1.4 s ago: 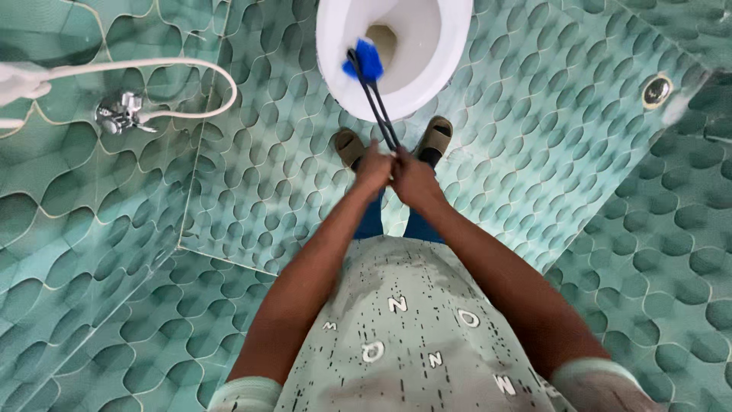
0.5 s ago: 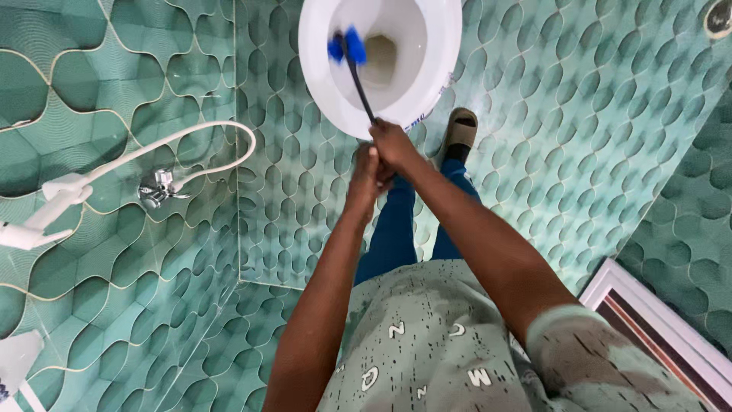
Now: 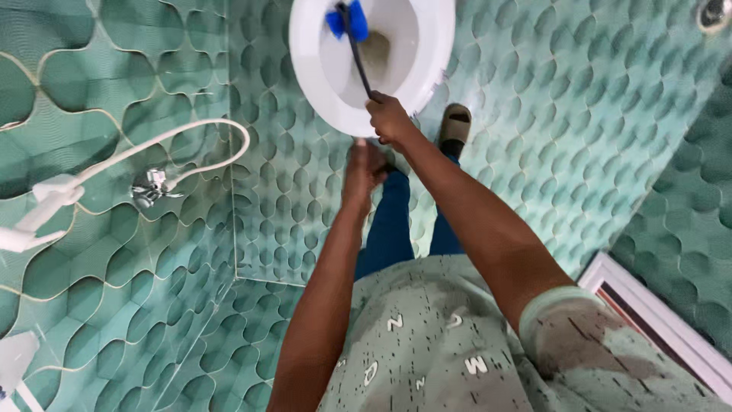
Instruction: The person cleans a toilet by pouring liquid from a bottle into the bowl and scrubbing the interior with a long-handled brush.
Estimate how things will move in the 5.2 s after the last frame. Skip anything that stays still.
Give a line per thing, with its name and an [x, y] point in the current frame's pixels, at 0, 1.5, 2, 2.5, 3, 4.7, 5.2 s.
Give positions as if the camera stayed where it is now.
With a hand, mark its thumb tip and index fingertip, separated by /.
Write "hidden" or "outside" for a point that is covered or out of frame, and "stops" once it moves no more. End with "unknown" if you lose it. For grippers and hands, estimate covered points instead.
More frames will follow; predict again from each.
toilet brush with blue bristles and black handle: [358, 63] [353, 146] [356, 183] [350, 194] [350, 205] [418, 91] [408, 82]
blue toilet cleaner bottle: hidden outside [411, 52] [387, 51] [374, 13] hidden hidden
left hand: [364, 145]/[378, 150] [370, 187]/[366, 174] [373, 214]/[375, 204] [366, 222]/[368, 212] [365, 225]/[369, 221] [423, 135]/[426, 123] [431, 115]/[437, 110]

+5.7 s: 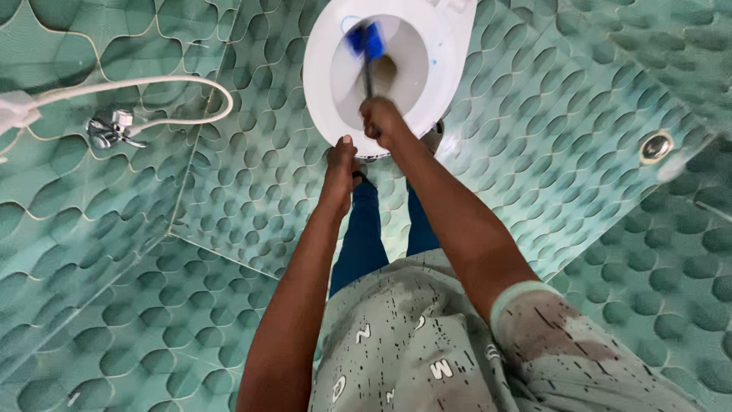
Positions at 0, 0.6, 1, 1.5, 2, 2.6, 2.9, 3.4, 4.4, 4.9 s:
toilet brush with blue bristles and black handle: [368, 76] [347, 90] [358, 84] [369, 96] [360, 115] [358, 127] [397, 134] [428, 122] [428, 75] [433, 85]
left hand: [346, 141]/[351, 144] [326, 150]/[331, 150] [332, 156]/[337, 154] [344, 153]/[354, 155] [362, 158]/[367, 160] [359, 154]/[365, 161] [380, 168]/[380, 173] [383, 169]/[387, 172] [399, 169]/[407, 170] [397, 169]/[405, 169]
right hand: [360, 115]/[362, 119] [342, 127]/[343, 131] [354, 126]/[353, 127] [383, 182]/[397, 141] [376, 186]/[389, 152] [369, 170]/[366, 155] [422, 167]/[419, 162] [468, 147]/[453, 134] [460, 107]/[456, 81] [475, 121]/[470, 98]

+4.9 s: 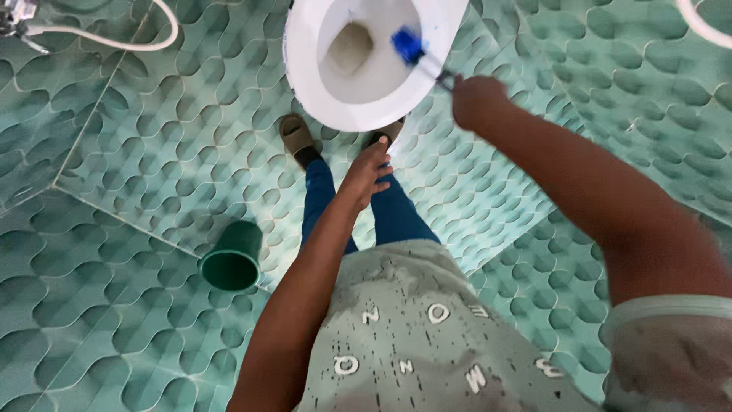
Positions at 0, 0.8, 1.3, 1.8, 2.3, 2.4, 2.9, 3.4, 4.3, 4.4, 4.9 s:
toilet brush with blue bristles and black handle: [429, 65] [335, 178] [392, 145] [392, 136] [529, 119] [514, 126] [400, 131] [505, 137] [395, 177] [392, 177] [407, 192]
left hand: [382, 143]/[381, 147] [360, 175]/[370, 182] [407, 170]/[416, 175] [396, 173]/[404, 171] [526, 153]/[520, 140] [526, 150]/[524, 138] [426, 144]/[437, 144] [540, 133]/[560, 140] [412, 190]/[417, 193] [411, 190]/[416, 192] [424, 213]/[424, 204]
right hand: [464, 110]/[460, 87] [390, 215]/[383, 196] [430, 203]/[428, 170] [431, 159]/[436, 156] [587, 183]/[584, 142] [558, 184]/[557, 146] [434, 177]/[435, 167] [559, 172]/[553, 143] [415, 219]/[421, 209] [417, 217]/[421, 207] [435, 241]/[438, 220]

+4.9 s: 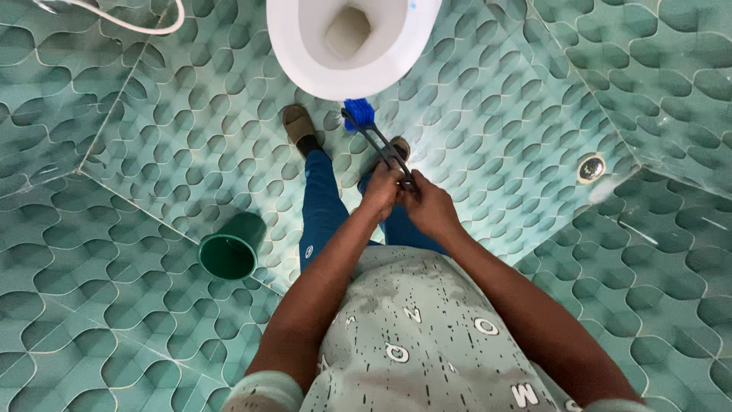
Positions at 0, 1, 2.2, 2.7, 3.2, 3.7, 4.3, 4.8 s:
toilet brush with blue bristles and black handle: [380, 143] [560, 9] outside outside outside outside outside outside
white toilet seat: [419, 21] [419, 21] [419, 21] [419, 21] outside outside outside outside
left hand: [402, 170]/[403, 163] [560, 72]/[549, 19] outside outside outside outside outside [561, 32]/[522, 31]
right hand: [406, 191]/[411, 171] [554, 107]/[557, 76] [569, 70]/[620, 13] outside [595, 40]/outside [616, 39]/outside [644, 37]/outside [570, 72]/[574, 27]

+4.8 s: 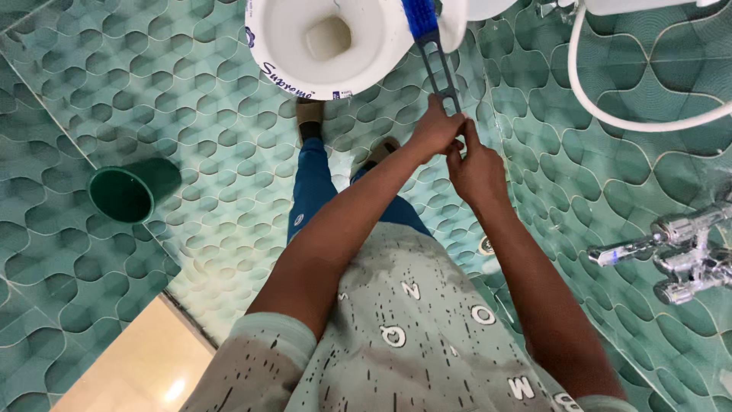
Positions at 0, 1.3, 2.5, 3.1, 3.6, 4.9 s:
toilet brush with blue bristles and black handle: [437, 69] [368, 106] [344, 83] [290, 41] [305, 16] outside
white toilet seat: [453, 23] [391, 43] stops
left hand: [464, 116]/[442, 102] [350, 174]/[352, 174] [309, 193]/[317, 187] [301, 172]/[305, 164] [307, 53]/[320, 64] [349, 58]/[349, 68]
right hand: [455, 149]/[469, 116] [386, 155]/[394, 136] [358, 122]/[365, 108] [314, 80]/[314, 79] [317, 56]/[317, 60] [356, 70]/[378, 40]

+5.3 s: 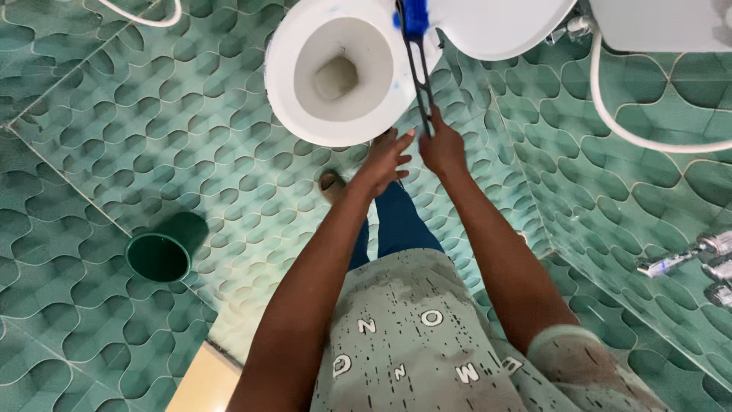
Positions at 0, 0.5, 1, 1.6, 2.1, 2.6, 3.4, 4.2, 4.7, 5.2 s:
toilet brush with blue bristles and black handle: [419, 69] [434, 97] [419, 145] [371, 179] [384, 177] [411, 165] [344, 167] [321, 158] [364, 178] [397, 172]
left hand: [411, 132]/[394, 130] [423, 167]/[408, 160] [402, 206]/[394, 201] [389, 212]/[392, 217] [396, 216]/[402, 220] [406, 207]/[410, 217] [371, 189]/[378, 193] [351, 189]/[357, 190] [393, 211]/[399, 216] [411, 216]/[417, 213]
right hand: [423, 136]/[435, 103] [435, 161]/[448, 134] [416, 207]/[428, 179] [387, 234]/[399, 203] [396, 230]/[405, 209] [402, 222]/[413, 199] [380, 223]/[380, 195] [357, 226]/[354, 186] [379, 247]/[388, 213] [409, 228]/[417, 206]

